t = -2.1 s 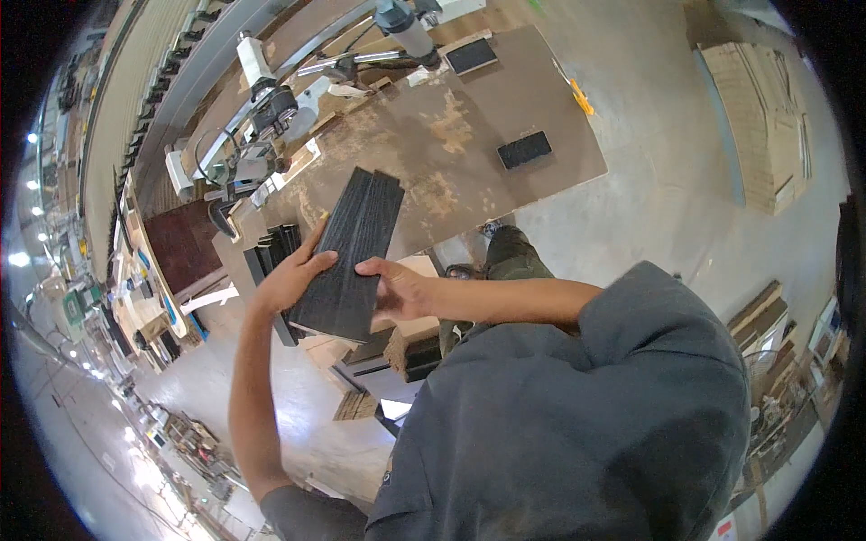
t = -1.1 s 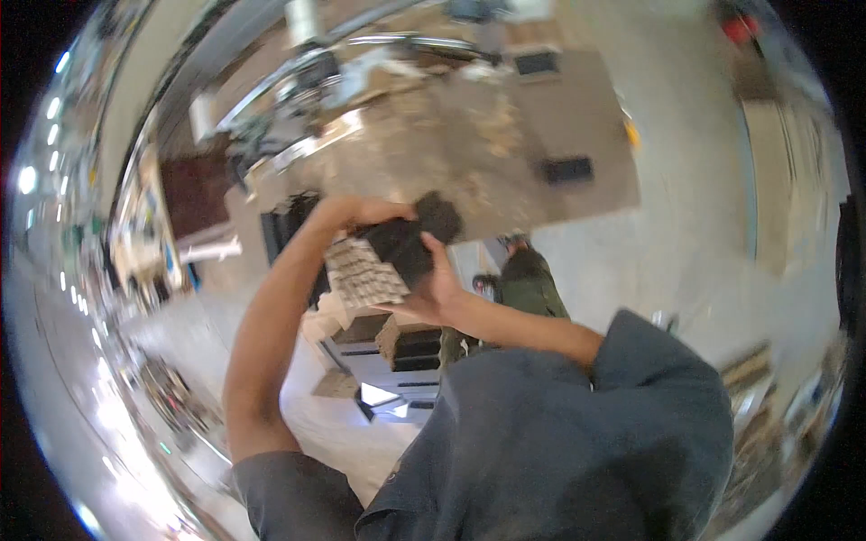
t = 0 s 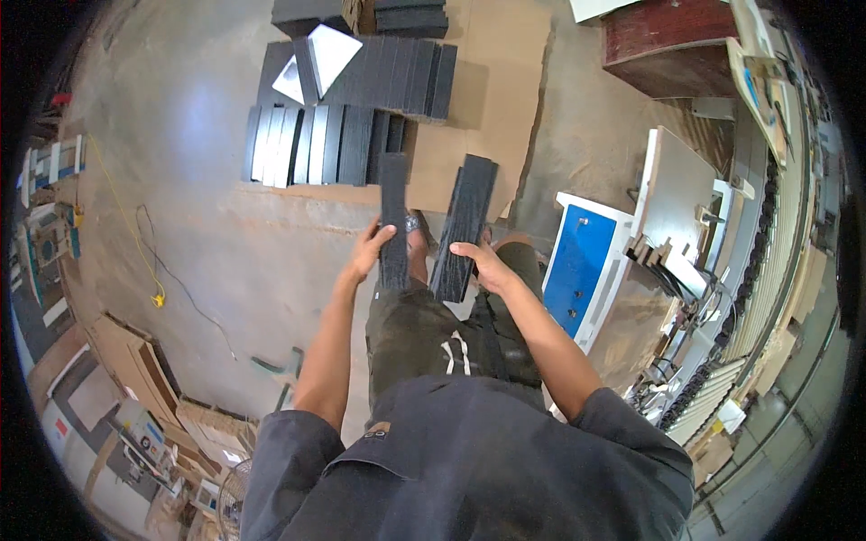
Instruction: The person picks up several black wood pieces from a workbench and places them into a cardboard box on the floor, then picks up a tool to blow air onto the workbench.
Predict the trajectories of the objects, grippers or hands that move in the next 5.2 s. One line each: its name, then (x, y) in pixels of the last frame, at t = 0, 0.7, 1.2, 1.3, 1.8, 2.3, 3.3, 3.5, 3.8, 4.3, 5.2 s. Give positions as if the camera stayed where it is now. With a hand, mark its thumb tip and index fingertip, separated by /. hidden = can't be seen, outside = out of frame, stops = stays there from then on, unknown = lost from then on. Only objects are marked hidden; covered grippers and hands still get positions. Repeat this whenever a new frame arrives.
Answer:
bundle of black wood slats: (464, 227) (422, 183) (388, 162) (385, 161) (391, 148) stops
bundle of black wood slats: (392, 223) (390, 195) (373, 236) (376, 240) (382, 229) (384, 234) (396, 179) (398, 169) (391, 156) (382, 156) (369, 157)
left hand: (394, 227)/(385, 217) (391, 188)/(384, 184) (377, 232)/(370, 228) (377, 234)/(369, 232) (383, 224)/(374, 220) (386, 228)/(375, 225) (394, 177)/(380, 172) (404, 195)/(377, 186) (398, 187)/(373, 170) (386, 182)/(366, 169) (380, 175)/(360, 166)
right hand: (455, 243)/(445, 241) (413, 187)/(419, 193) (378, 167)/(381, 162) (378, 160)/(378, 160) (380, 151)/(402, 142) (380, 153)/(400, 142) (391, 146)/(384, 153) (393, 144)/(394, 142) (390, 138)/(391, 137) (390, 145)/(401, 142) (381, 150)/(390, 130)

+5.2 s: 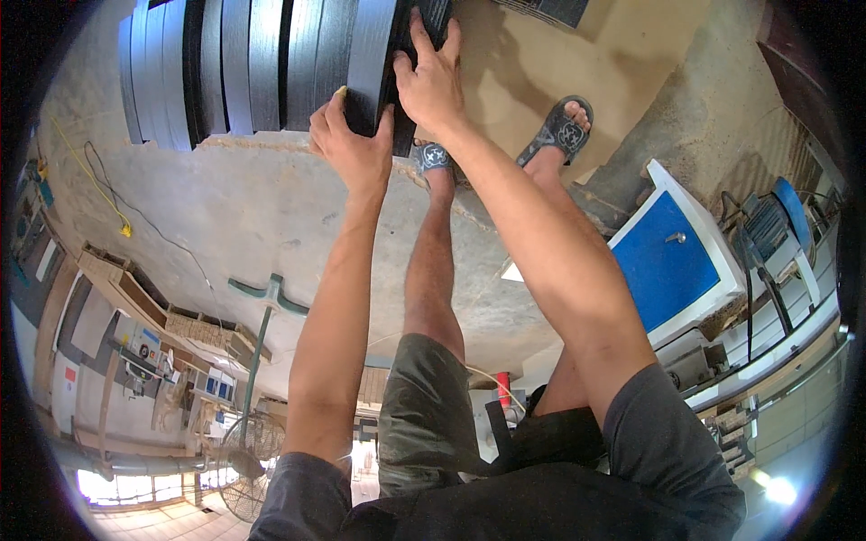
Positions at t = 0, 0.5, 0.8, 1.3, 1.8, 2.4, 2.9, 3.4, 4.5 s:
bundle of black wood slats: (371, 54) (309, 42) (301, 46) (301, 46) (301, 46) (301, 46) hidden hidden hidden
yellow air blow gun: hidden hidden hidden hidden hidden (585, 517) (585, 517) (585, 517) (647, 497)
left hand: (388, 107)/(342, 89) (326, 86)/(276, 83) (333, 131)/(293, 140) (394, 128)/(396, 121) (312, 132)/(362, 98) (389, 228)/(387, 221) (393, 140)/(387, 110) (433, 360)/(418, 345) (651, 482)/(638, 444)
right hand: (395, 55)/(423, 12) (397, 48)/(458, 33) (394, 44)/(431, 35) (408, 16)/(437, 15) (399, 39)/(427, 28) (629, 163)/(617, 154) (555, 402)/(555, 391) (546, 447)/(541, 452) (541, 517)/(552, 496)

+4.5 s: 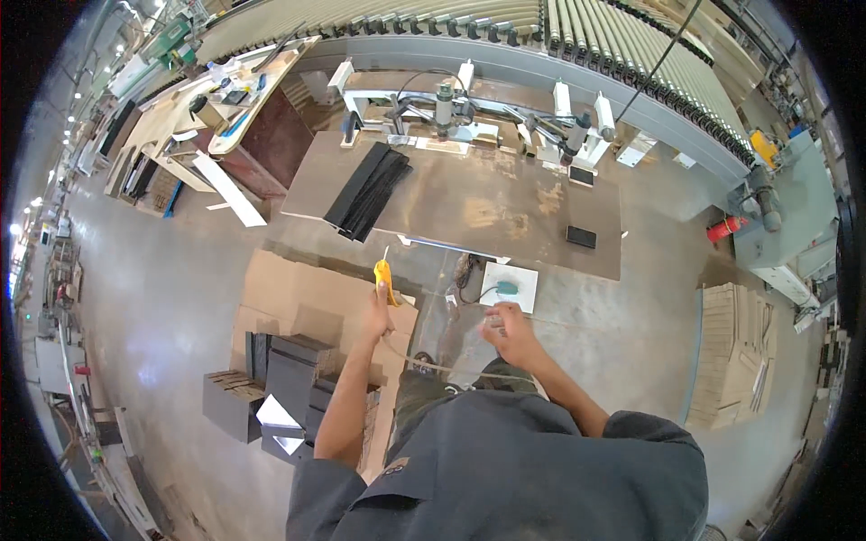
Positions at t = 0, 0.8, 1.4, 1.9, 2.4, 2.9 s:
yellow air blow gun: (384, 277) (451, 280) (424, 272) (358, 288) (299, 275) (432, 308)
left hand: (382, 281)/(392, 293) (445, 271)/(450, 297) (433, 278)/(453, 287) (361, 305)/(376, 298) (293, 280)/(316, 287) (434, 319)/(438, 328)
right hand: (481, 329)/(490, 311) (483, 364)/(495, 351) (486, 364)/(499, 350) (490, 359)/(500, 345) (496, 357)/(507, 344) (495, 363)/(507, 350)

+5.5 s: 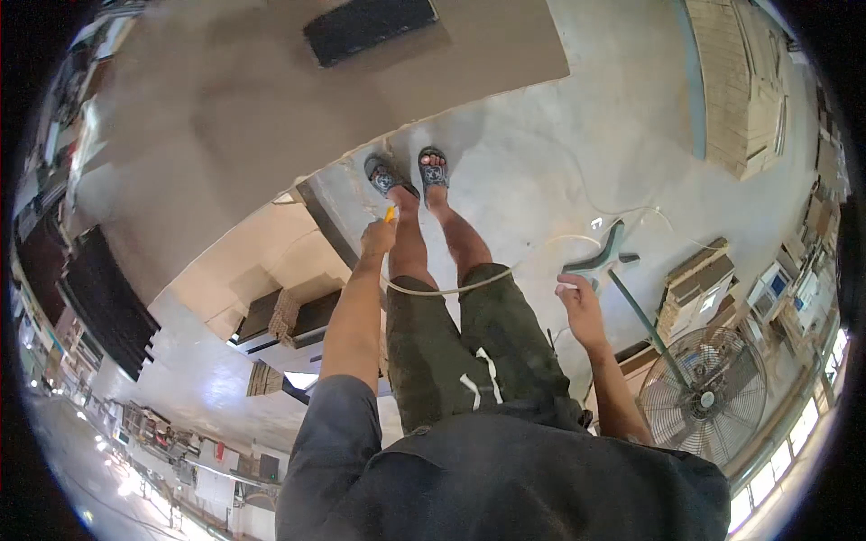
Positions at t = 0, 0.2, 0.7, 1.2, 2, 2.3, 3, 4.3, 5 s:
yellow air blow gun: (390, 215) (391, 211) (377, 211) (376, 195) (378, 193) (351, 137) (439, 191) outside outside
left hand: (396, 220)/(387, 231) (394, 217)/(383, 218) (379, 218)/(371, 221) (379, 201)/(368, 206) (375, 201)/(368, 204) (355, 143)/(347, 148) (434, 211)/(417, 189) (297, 339)/(291, 333) (207, 354)/(211, 345)
right hand: (564, 290)/(562, 280) (523, 285)/(525, 279) (525, 268)/(524, 263) (505, 271)/(505, 255) (502, 265)/(502, 258) (515, 267)/(515, 258) (480, 235)/(481, 233) outside outside

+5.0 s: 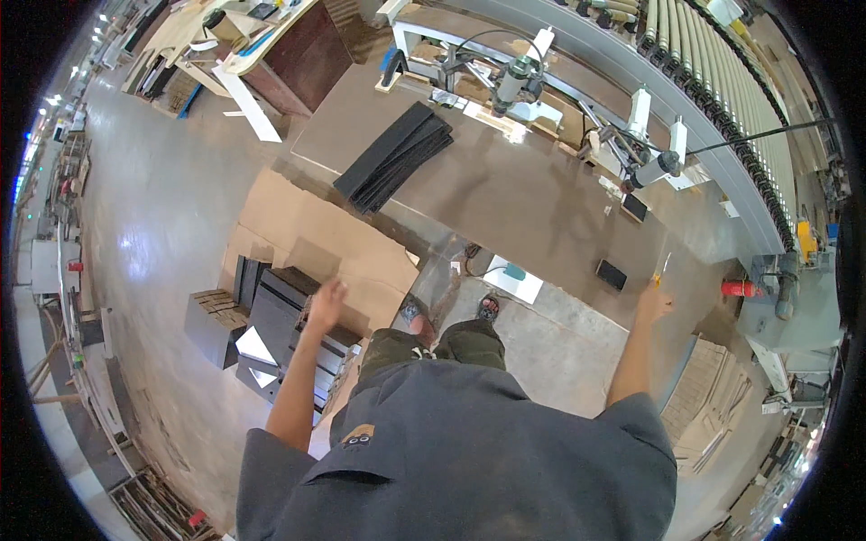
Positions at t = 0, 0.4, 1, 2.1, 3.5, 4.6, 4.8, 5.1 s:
fanned stack of black wood slats: (394, 156) (394, 156) (399, 169) (526, 176) (498, 195) stops
left hand: (344, 285)/(338, 283) (327, 163)/(330, 162) (394, 158)/(393, 181) (537, 205)/(535, 166) (593, 243)/(592, 218) (581, 243)/(588, 234) (586, 245)/(594, 233) (586, 258)/(592, 234)
right hand: (653, 279)/(671, 289) (524, 237)/(515, 228) (410, 155)/(423, 173) (565, 287)/(584, 282) unknown

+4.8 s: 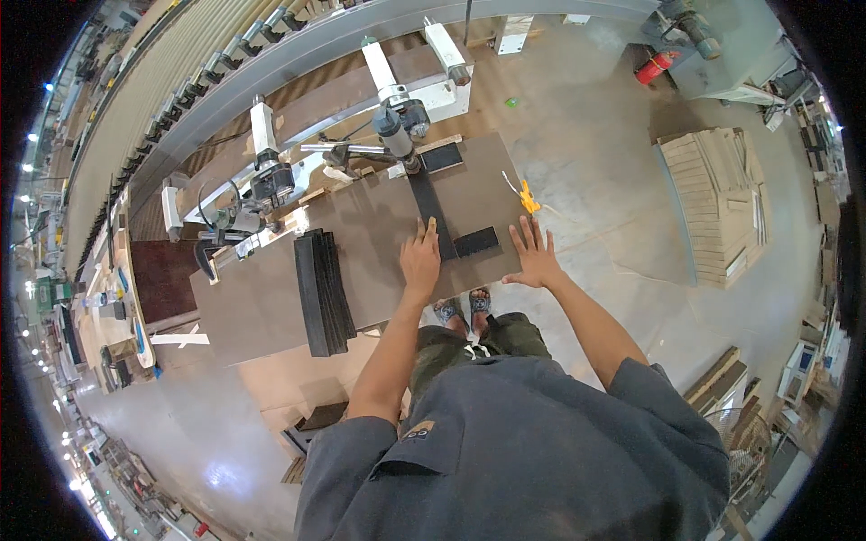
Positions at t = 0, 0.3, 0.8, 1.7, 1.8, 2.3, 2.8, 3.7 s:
left hand: (435, 236)/(432, 219) (446, 246)/(431, 222) (449, 260)/(433, 236) (453, 240)/(420, 226) (453, 230)/(419, 217) (444, 265)/(428, 240) stops

